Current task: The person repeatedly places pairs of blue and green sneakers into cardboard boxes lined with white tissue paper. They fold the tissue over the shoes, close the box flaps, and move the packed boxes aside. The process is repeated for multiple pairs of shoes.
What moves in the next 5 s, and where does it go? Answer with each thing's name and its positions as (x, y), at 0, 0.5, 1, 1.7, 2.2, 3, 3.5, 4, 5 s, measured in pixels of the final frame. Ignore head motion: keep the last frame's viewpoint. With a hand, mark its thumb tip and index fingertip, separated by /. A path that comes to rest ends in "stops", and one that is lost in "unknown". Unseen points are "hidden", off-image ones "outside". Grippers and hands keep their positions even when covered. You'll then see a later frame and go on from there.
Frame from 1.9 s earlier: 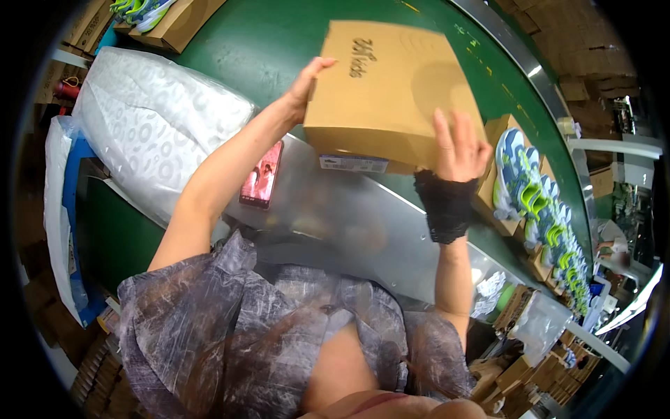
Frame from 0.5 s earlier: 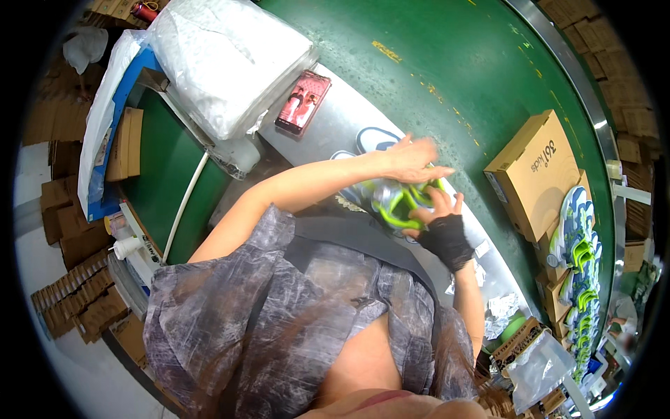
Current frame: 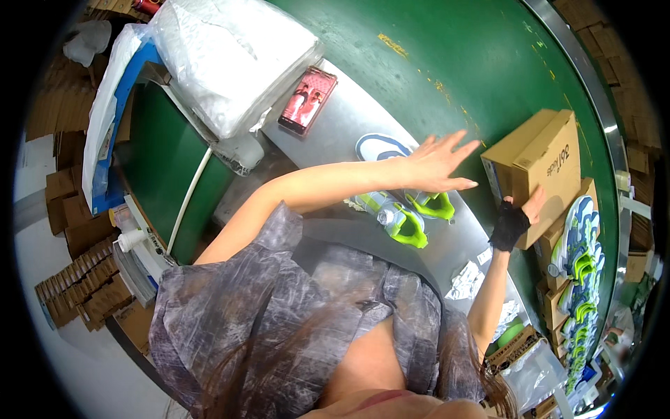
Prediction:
cardboard shoe box: (534, 173) (514, 153) (502, 125) stops
blue and green sneaker: (387, 215) (387, 215) (387, 215) (387, 215) (387, 215) (387, 215) (386, 207) (483, 94) hidden
white tissue paper sheet: hidden hidden hidden (215, 57) (399, 11) (502, 122) (526, 144) (539, 115) (489, 93)
small white desiccant packet: hidden hidden (477, 251) (502, 259) hidden hidden hidden hidden hidden
left hand: (470, 187)/(473, 147) (423, 130)/(429, 94) (299, 73)/(301, 62) (172, 41)/(171, 44) (551, 78)/(549, 47) (392, 47)/(386, 50) (401, 72)/(398, 74) (427, 24)/(427, 31) (407, 175)/(433, 145)
right hand: (510, 199)/(541, 185) (549, 250)/(557, 241) (468, 250)/(470, 249) (501, 261)/(504, 260) (527, 94)/(560, 100) (551, 244)/(567, 241) (401, 237)/(403, 236) (483, 110)/(483, 119) (447, 208)/(446, 200)

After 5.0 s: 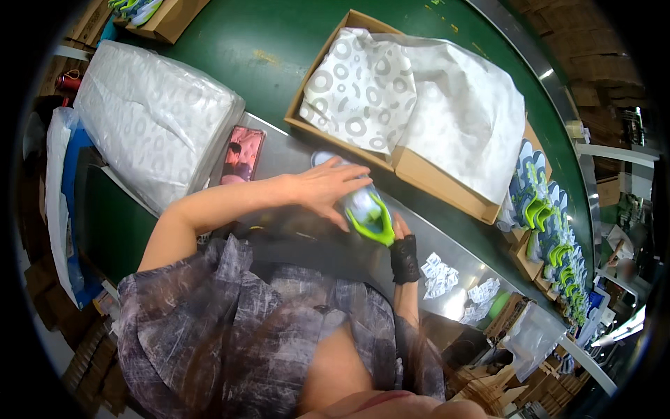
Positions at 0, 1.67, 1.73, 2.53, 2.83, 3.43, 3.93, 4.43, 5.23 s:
cardboard shoe box: (403, 120) (385, 116) (383, 124) (97, 185) (118, 210) (100, 245) (100, 245) hidden hidden
cardboard shoe box: hidden (479, 156) (479, 156) (477, 190) (477, 167) (488, 167) (488, 167) (470, 147) (420, 140)
blue and green sneaker: hidden (507, 180) (507, 180) (507, 180) (507, 180) (500, 160) (342, 239) stops
blue and green sneaker: hidden (533, 173) (533, 173) (533, 173) (533, 173) (525, 166) (344, 199) stops
left hand: (349, 214)/(367, 179) (357, 93)/(369, 102) (356, 99)/(370, 109) (85, 222)/(101, 195) (107, 239)/(129, 227) (185, 161)/(192, 155) (390, 198)/(370, 184) (413, 199)/(409, 155) (222, 151)/(221, 146)
right hand: (397, 224)/(395, 214) (420, 195)/(417, 158) (425, 204)/(423, 167) (459, 208)/(471, 197) (476, 204)/(499, 194) (498, 183)/(517, 176) (391, 242)/(395, 226) (469, 191)/(497, 175) (428, 252)/(430, 250)

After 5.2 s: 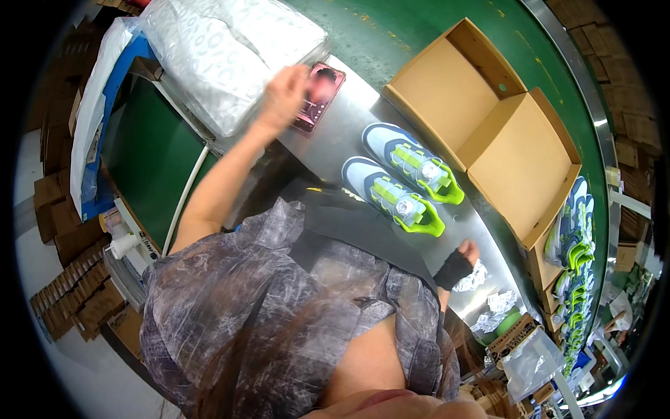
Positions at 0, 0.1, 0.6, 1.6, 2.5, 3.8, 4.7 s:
blue and green sneaker: (412, 162) (412, 162) (412, 162) (412, 162) (412, 162) (412, 162) (428, 168)
white tissue paper sheet: hidden (224, 62) (226, 57) (407, 51) (476, 104) (468, 69) (480, 64)
left hand: (301, 79)/(300, 75) (260, 61)/(257, 58) (236, 58)/(232, 63) (529, 77)/(516, 60) (370, 30)/(350, 34) (460, 21)/(463, 29) (398, 162)/(427, 126)
right hand: (468, 239)/(469, 238) (487, 227)/(490, 224) (583, 373)/(555, 380) (495, 113)/(511, 106) (559, 241)/(582, 255) (432, 66)/(439, 76) (459, 194)/(453, 195)

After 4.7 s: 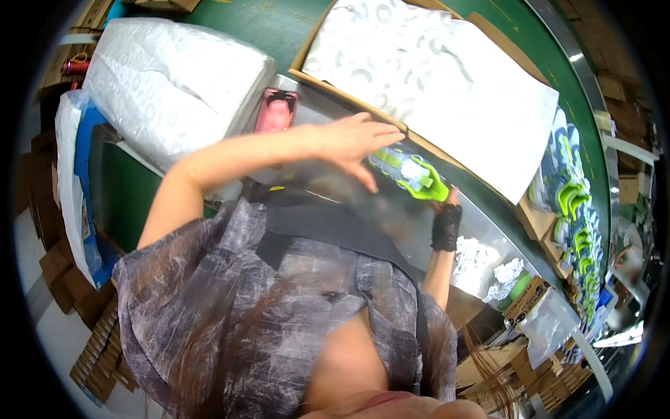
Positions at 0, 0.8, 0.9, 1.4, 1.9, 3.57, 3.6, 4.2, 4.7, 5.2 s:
cardboard shoe box: (419, 89) (435, 77) (473, 84) (423, 59) (431, 109) (99, 227) (99, 227) hidden hidden hidden
cardboard shoe box: (535, 222) (535, 222) (535, 222) (535, 222) (535, 222) (535, 222) (535, 222) (507, 149) (453, 118) (453, 118)
blue and green sneaker: (406, 172) (404, 56) (436, 68) hidden hidden hidden hidden hidden hidden hidden
blue and green sneaker: hidden hidden hidden (547, 150) (547, 150) (360, 201) stops
blue and green sneaker: hidden hidden hidden (573, 150) (573, 150) (371, 169) (372, 168) (379, 166) stops
left hand: (373, 177)/(397, 132) (421, 61)/(401, 57) (425, 68)/(413, 69) (383, 52)/(374, 53) (408, 81)/(419, 95) (419, 168)/(402, 151) (419, 167)/(400, 155) (458, 184)/(470, 143) (327, 105)/(324, 97) (194, 99)/(188, 99)
right hand: (446, 186)/(439, 185) (448, 147)/(451, 147) (461, 153)/(477, 154) (428, 144)/(427, 112) (472, 196)/(475, 163) (421, 215)/(426, 202) (436, 204)/(442, 190) (528, 209)/(547, 205) (443, 227)/(455, 226) (449, 158)/(471, 138)

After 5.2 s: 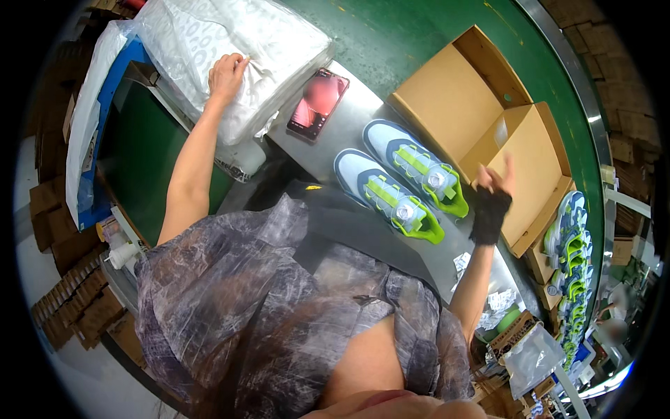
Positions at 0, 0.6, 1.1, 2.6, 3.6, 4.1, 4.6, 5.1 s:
cardboard shoe box: (484, 138) (484, 138) (484, 138) (484, 138) (484, 138) (484, 138) (477, 95) (463, 69)
blue and green sneaker: (388, 196) (388, 196) (388, 196) (458, 133) hidden hidden hidden hidden
blue and green sneaker: (416, 168) (416, 168) (416, 168) (416, 168) (416, 168) (447, 148) (457, 85) hidden
white tissue paper sheet: (236, 63) (345, 38) (474, 107) (466, 102) (473, 93) (479, 84) (479, 84) hidden
left hand: (247, 61)/(240, 60) outside (438, 100)/(465, 86) outside (437, 103)/(445, 79) (411, 143)/(434, 113) (462, 87)/(446, 92) (429, 46)/(416, 57)
right hand: (480, 174)/(501, 160) (427, 115)/(460, 66) (567, 261)/(564, 274) (480, 179)/(477, 178) (498, 243)/(500, 245) (457, 201)/(461, 184) (470, 163)/(469, 165) (456, 155)/(462, 119)

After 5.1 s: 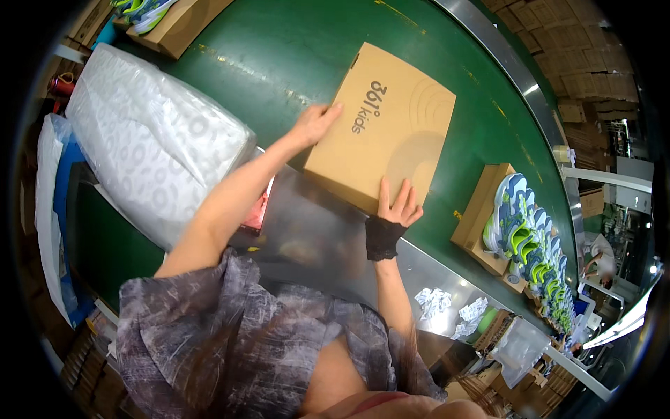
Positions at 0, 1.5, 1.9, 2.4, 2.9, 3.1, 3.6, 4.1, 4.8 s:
cardboard shoe box: (382, 128) (381, 197) (113, 250) (171, 348) (171, 348) (171, 348) hidden hidden hidden
cardboard shoe box: (479, 215) (479, 215) (479, 215) (479, 215) (479, 215) (488, 202) (466, 198) (425, 188) (425, 188)
blue and green sneaker: (507, 217) (507, 217) (505, 223) (348, 270) (342, 276) stops
blue and green sneaker: (526, 223) (526, 223) (525, 223) (393, 259) (376, 255) (372, 254) stops
left hand: (344, 108)/(336, 117) (256, 161)/(279, 148) (107, 304)/(108, 268) (383, 230)/(379, 206) (400, 247)/(373, 246) (396, 246)/(371, 246) (415, 243)/(422, 213) (365, 223)/(364, 207) (140, 157)/(138, 160)
right hand: (390, 212)/(388, 179) (495, 241)/(517, 233) (505, 229)/(511, 224) (380, 302)/(386, 289) (514, 230)/(520, 226) (468, 243)/(483, 220) (482, 258)/(497, 247) (417, 283)/(422, 280) (374, 175)/(379, 175)

